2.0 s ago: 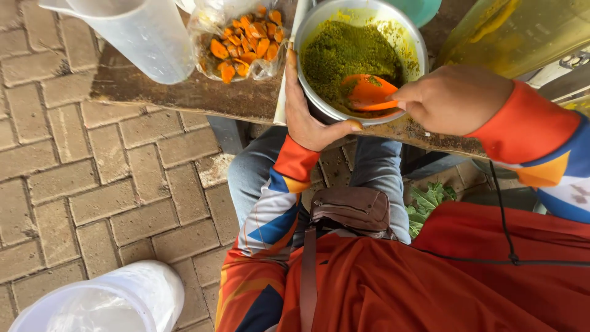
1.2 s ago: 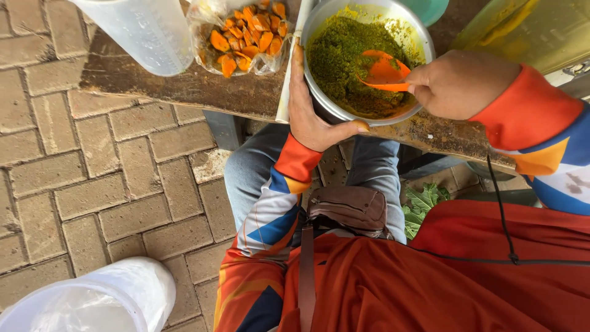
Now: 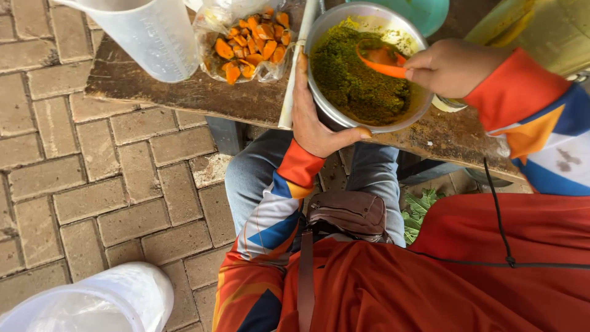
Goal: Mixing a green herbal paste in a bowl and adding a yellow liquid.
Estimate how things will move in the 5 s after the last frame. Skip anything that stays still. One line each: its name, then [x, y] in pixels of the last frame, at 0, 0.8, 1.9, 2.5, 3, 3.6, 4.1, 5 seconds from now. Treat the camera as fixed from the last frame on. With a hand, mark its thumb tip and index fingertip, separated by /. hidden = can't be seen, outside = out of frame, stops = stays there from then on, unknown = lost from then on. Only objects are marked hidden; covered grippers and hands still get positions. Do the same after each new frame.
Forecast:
orange plastic spoon: [387, 63] [413, 45] [380, 69] [394, 66] [405, 102] [400, 94] [370, 97] [379, 76]
left hand: [371, 137]/[300, 57] [368, 140]/[302, 63] [364, 135]/[302, 63] stops
right hand: [410, 76]/[409, 76] [447, 60]/[449, 27] [420, 78]/[403, 57] [445, 78]/[422, 57] [445, 96]/[423, 79] [436, 94]/[420, 66] [425, 114]/[394, 85] [420, 96]/[400, 87]

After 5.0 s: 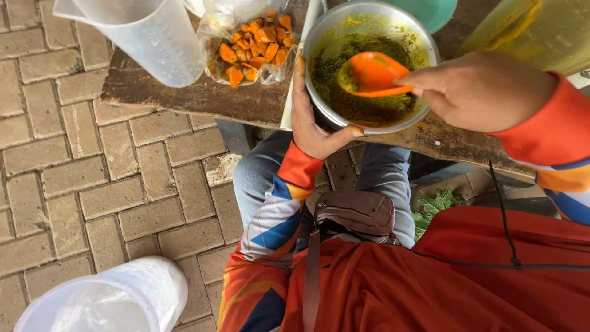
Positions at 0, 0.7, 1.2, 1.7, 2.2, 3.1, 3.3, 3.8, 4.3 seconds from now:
orange plastic spoon: [378, 76] [352, 79] [382, 66] [382, 59] [389, 44] [398, 92] [392, 91] [398, 86] [377, 78]
right hand: [421, 94]/[400, 86] [388, 102]/[376, 96] [410, 82]/[404, 81] [417, 63]/[409, 59] [426, 61]/[422, 37] [430, 103]/[422, 85] [423, 96]/[418, 84] [432, 96]/[422, 79] [427, 87]/[410, 68]

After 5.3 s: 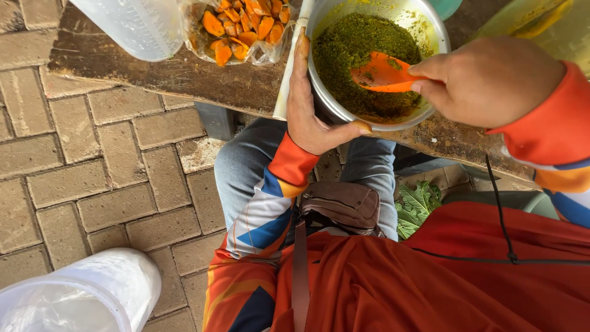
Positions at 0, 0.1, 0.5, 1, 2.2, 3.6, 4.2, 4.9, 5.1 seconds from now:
orange plastic spoon: [389, 74] [387, 75] [386, 74] [398, 66] [399, 36] [392, 62] [406, 41] [398, 90] [419, 67]
right hand: [422, 87]/[417, 73] [422, 85]/[417, 74] [422, 79]/[417, 69] [440, 63]/[435, 55] [432, 34]/[428, 30] [430, 57]/[424, 49] [431, 53]/[429, 51] [432, 91]/[430, 86] [451, 73]/[453, 74]

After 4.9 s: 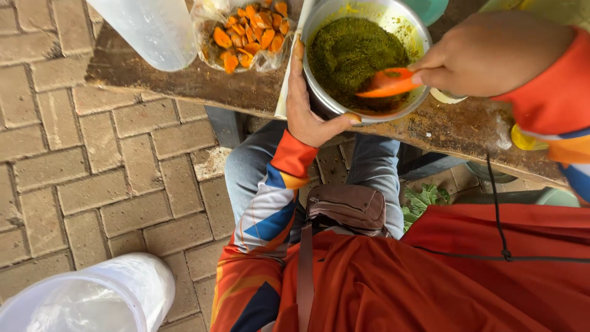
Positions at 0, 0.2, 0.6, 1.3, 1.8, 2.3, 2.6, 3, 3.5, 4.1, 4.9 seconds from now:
orange plastic spoon: [391, 83] [410, 62] [391, 71] [358, 70] [357, 60] [351, 52] [356, 46] [400, 21] [367, 19] [376, 78] [394, 57]
right hand: [422, 82]/[422, 79] [440, 65]/[442, 67] [425, 63]/[422, 58] [390, 73]/[390, 67] [391, 67]/[390, 57] [379, 60]/[376, 52] [394, 43]/[391, 37] [432, 33]/[436, 19] [400, 20]/[391, 0] [431, 85]/[404, 68] [439, 67]/[435, 50]

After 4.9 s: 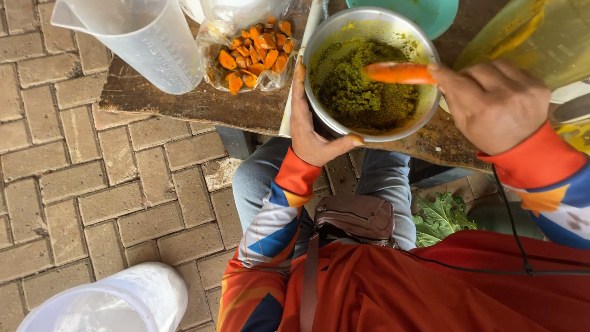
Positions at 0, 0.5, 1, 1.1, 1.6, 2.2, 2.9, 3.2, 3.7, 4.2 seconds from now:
orange plastic spoon: [403, 74] [437, 48] [414, 60] [402, 78] [398, 104] [400, 65] [383, 77] [383, 82] [389, 89] [391, 122]
left hand: [361, 144]/[299, 64] [366, 129]/[300, 57] [308, 53]/[292, 28] [295, 63]/[299, 38] [290, 126]/[283, 104] [285, 136]/[244, 97] [382, 142]/[318, 48] [383, 145]/[319, 50] [382, 162]/[319, 58] [376, 166]/[316, 61]
right hand: [451, 83]/[446, 67] [467, 76]/[475, 55] [449, 79]/[450, 71] [439, 96]/[443, 93] [429, 128]/[429, 111] [430, 87]/[428, 67] [413, 105]/[412, 95] [415, 106]/[406, 94] [419, 116]/[410, 96] [442, 145]/[411, 122]

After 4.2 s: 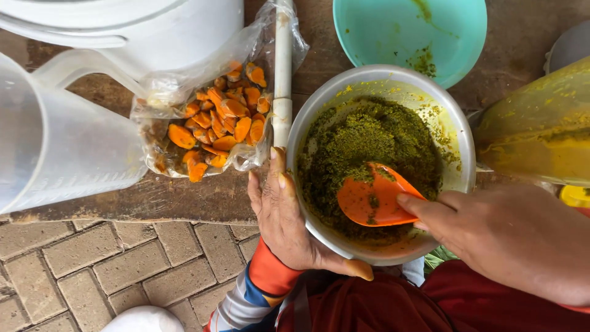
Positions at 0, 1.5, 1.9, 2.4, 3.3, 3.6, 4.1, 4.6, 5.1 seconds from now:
orange plastic spoon: [380, 196] [372, 131] [343, 140] [351, 174] [404, 165] [411, 166] [412, 209] [370, 179] [380, 221]
left hand: [366, 277]/[281, 175] [386, 259]/[279, 190] [384, 255]/[276, 190] [384, 251]/[274, 187] [388, 255]/[278, 190] [385, 253]/[277, 188] [386, 254]/[291, 183] [381, 247]/[288, 183] [382, 251]/[278, 188]
right hand: [439, 234]/[404, 198] [405, 157]/[410, 152] [376, 174]/[374, 164] [389, 205]/[382, 188] [473, 178]/[457, 146] [479, 187]/[465, 158] [468, 223]/[444, 189] [434, 202]/[402, 168] [430, 236]/[410, 202]

